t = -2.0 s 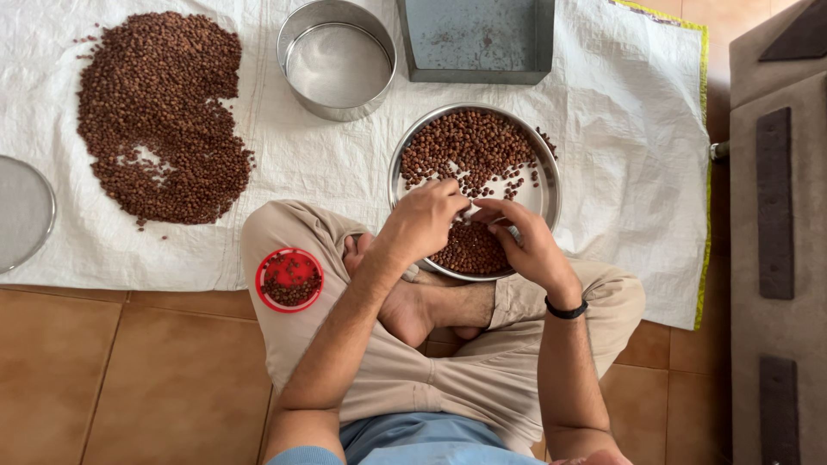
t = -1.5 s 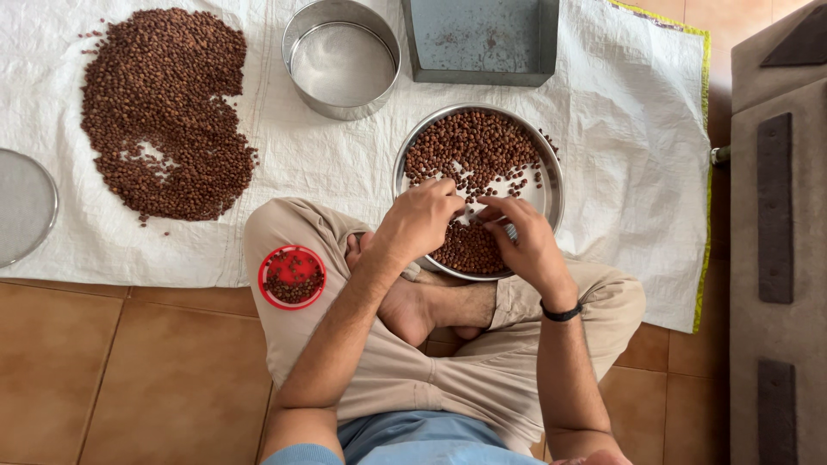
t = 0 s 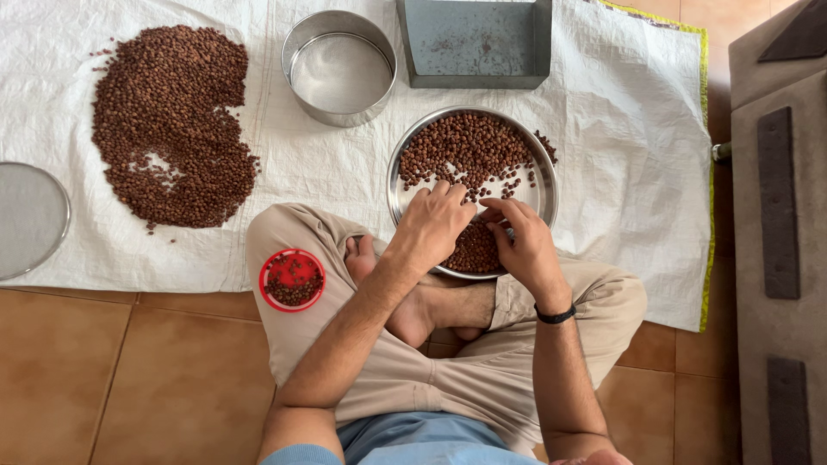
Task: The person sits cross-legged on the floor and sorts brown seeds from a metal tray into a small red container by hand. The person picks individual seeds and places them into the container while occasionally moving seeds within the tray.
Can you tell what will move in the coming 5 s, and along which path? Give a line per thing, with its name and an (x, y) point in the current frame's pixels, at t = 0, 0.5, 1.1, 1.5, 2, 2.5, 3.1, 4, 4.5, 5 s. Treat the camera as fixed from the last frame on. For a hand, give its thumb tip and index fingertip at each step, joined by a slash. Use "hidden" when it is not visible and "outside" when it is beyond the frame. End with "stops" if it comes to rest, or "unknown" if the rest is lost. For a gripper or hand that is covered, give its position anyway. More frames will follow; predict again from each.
loose brown seeds: (473, 181) (472, 180) (474, 180) (473, 184) (463, 178) (456, 178) (457, 178) (460, 182) (463, 182) (474, 185)
left hand: (450, 219)/(460, 214) (452, 218)/(464, 211) (456, 216)/(464, 210) (423, 185)/(423, 188) (353, 200)/(355, 217) (334, 208)/(339, 224) (359, 211)/(371, 222) (421, 223)/(438, 261) (440, 210)/(438, 221) (448, 189)/(450, 193)
right hand: (495, 226)/(485, 200) (488, 224)/(480, 199) (492, 222)/(483, 199) (490, 220)/(477, 191) (451, 224)/(431, 194) (440, 221)/(419, 193) (436, 219)/(418, 200) (483, 220)/(470, 213) (485, 206)/(469, 178) (502, 215)/(496, 189)

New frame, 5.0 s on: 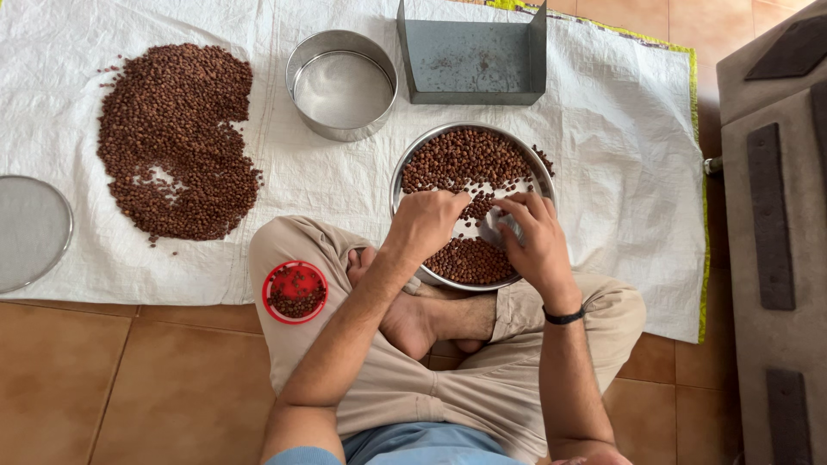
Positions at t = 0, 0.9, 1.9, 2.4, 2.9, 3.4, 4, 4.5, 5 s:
left hand: (449, 202)/(452, 207) (448, 203)/(451, 203) (423, 181)/(428, 193) (452, 196)/(447, 200) (462, 213)/(466, 217) (446, 200)/(445, 204) (452, 207)/(454, 216) (455, 205)/(452, 202) (464, 192)/(472, 194)
right hand: (503, 226)/(497, 201) (484, 220)/(480, 209) (526, 198)/(522, 195) (469, 211)/(465, 206) (538, 202)/(533, 197) (471, 224)/(477, 220) (512, 208)/(506, 202) (497, 212)/(494, 208) (542, 207)/(544, 202)

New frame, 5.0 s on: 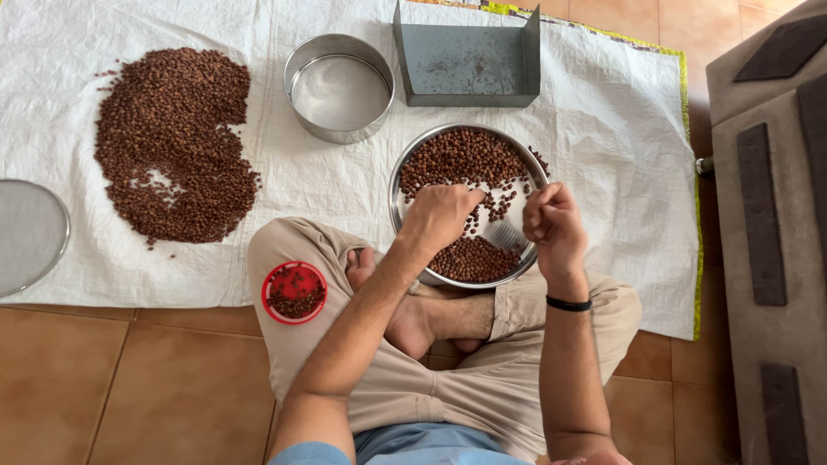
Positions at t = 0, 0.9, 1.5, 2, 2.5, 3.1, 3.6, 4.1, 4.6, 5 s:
loose brown seeds: (482, 192) (489, 192) (485, 191) (483, 190) (484, 191) (473, 192) (468, 191) stops
left hand: (460, 197)/(468, 198) (481, 202)/(477, 201) (472, 189)/(468, 192) (460, 190)/(462, 194) (459, 193)/(460, 198) (395, 178)/(400, 197) (388, 192)/(390, 205) (392, 203)/(399, 221) (391, 212)/(398, 228) (364, 213)/(373, 228)
right hand: (537, 210)/(539, 205) (503, 217)/(501, 212) (509, 209)/(510, 203) (501, 206)/(504, 204) (521, 201)/(517, 199) (516, 203)/(511, 200) (527, 199)/(523, 190) (540, 190)/(536, 186) (531, 194)/(526, 186) (530, 181)/(520, 168)

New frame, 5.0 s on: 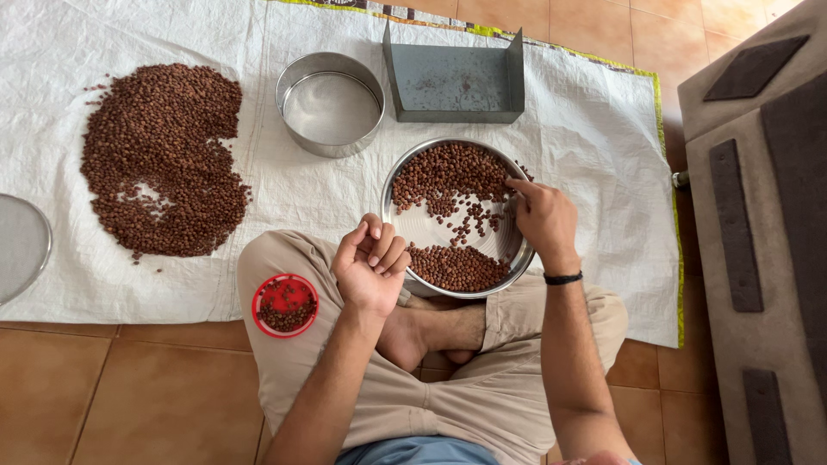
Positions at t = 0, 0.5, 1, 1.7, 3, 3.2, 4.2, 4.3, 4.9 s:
left hand: (362, 223)/(371, 238) (370, 229)/(377, 245) (374, 236)/(382, 252) (378, 241)/(384, 258) (416, 259)/(434, 284) (455, 270)/(465, 307) (446, 273)/(451, 308) (443, 272)/(447, 308) (439, 275)/(445, 310)
right hand: (520, 193)/(510, 181) (517, 193)/(512, 188) (520, 192)/(515, 186) (509, 193)/(501, 182) (518, 210)/(512, 206) (477, 299)/(466, 287) (526, 194)/(528, 193) (515, 201)/(520, 197) (537, 182)/(535, 180)

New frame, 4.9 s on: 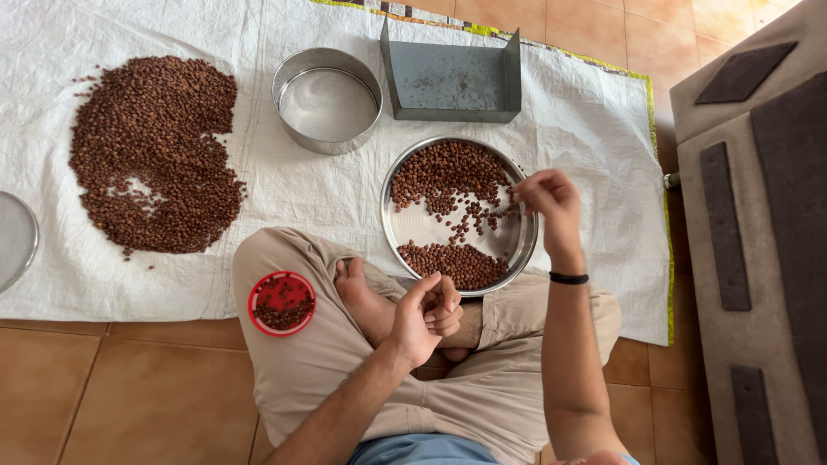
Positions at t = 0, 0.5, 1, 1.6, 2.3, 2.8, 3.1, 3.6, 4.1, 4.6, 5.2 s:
left hand: (435, 273)/(441, 308) (432, 275)/(438, 307) (431, 276)/(437, 308) (429, 278)/(437, 310) (430, 279)/(440, 310) (428, 280)/(437, 310) (426, 281)/(435, 311) (428, 282)/(437, 312) (428, 283)/(438, 313) (433, 283)/(440, 316) (245, 258)/(271, 270)
right hand: (530, 181)/(528, 180) (502, 192)/(495, 183) (506, 193)/(500, 187) (507, 192)/(508, 188) (498, 191)/(487, 183) (491, 195)/(488, 188) (510, 182)/(506, 179) (499, 195)/(492, 190) (541, 202)/(532, 200) (466, 312)/(439, 298) (528, 251)/(528, 245)

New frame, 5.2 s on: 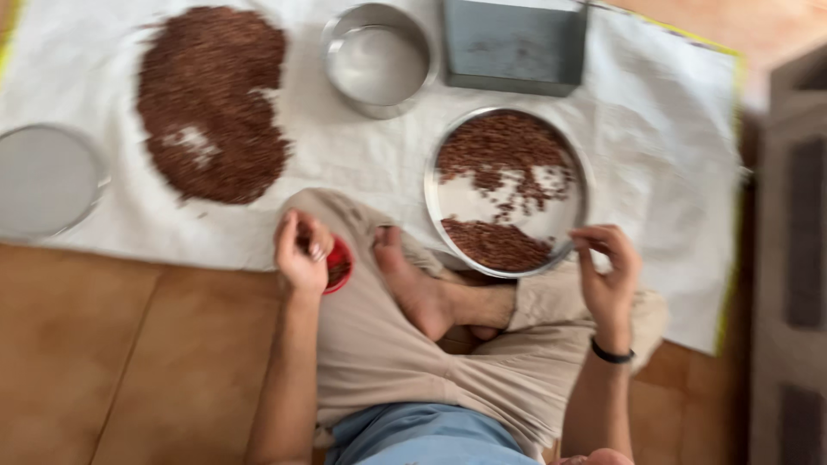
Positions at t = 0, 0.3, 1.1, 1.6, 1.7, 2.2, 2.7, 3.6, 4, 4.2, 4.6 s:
left hand: (290, 215)/(313, 230) (271, 213)/(304, 223) (452, 193)/(454, 184) (460, 194)/(470, 186) (472, 208)/(478, 202) (485, 210)/(488, 204) (498, 169)/(499, 166) (473, 141)/(477, 160) (488, 162)/(488, 162) (502, 159)/(509, 158) (492, 160)/(494, 162)
right hand: (578, 239)/(578, 233) (579, 238)/(578, 240) (551, 209)/(543, 181) (562, 213)/(558, 186) (558, 214)/(552, 184) (550, 215)/(547, 185) (542, 199)/(533, 175) (534, 170)/(531, 157) (554, 181)/(545, 166) (537, 177)/(532, 156) (547, 172)/(541, 162)

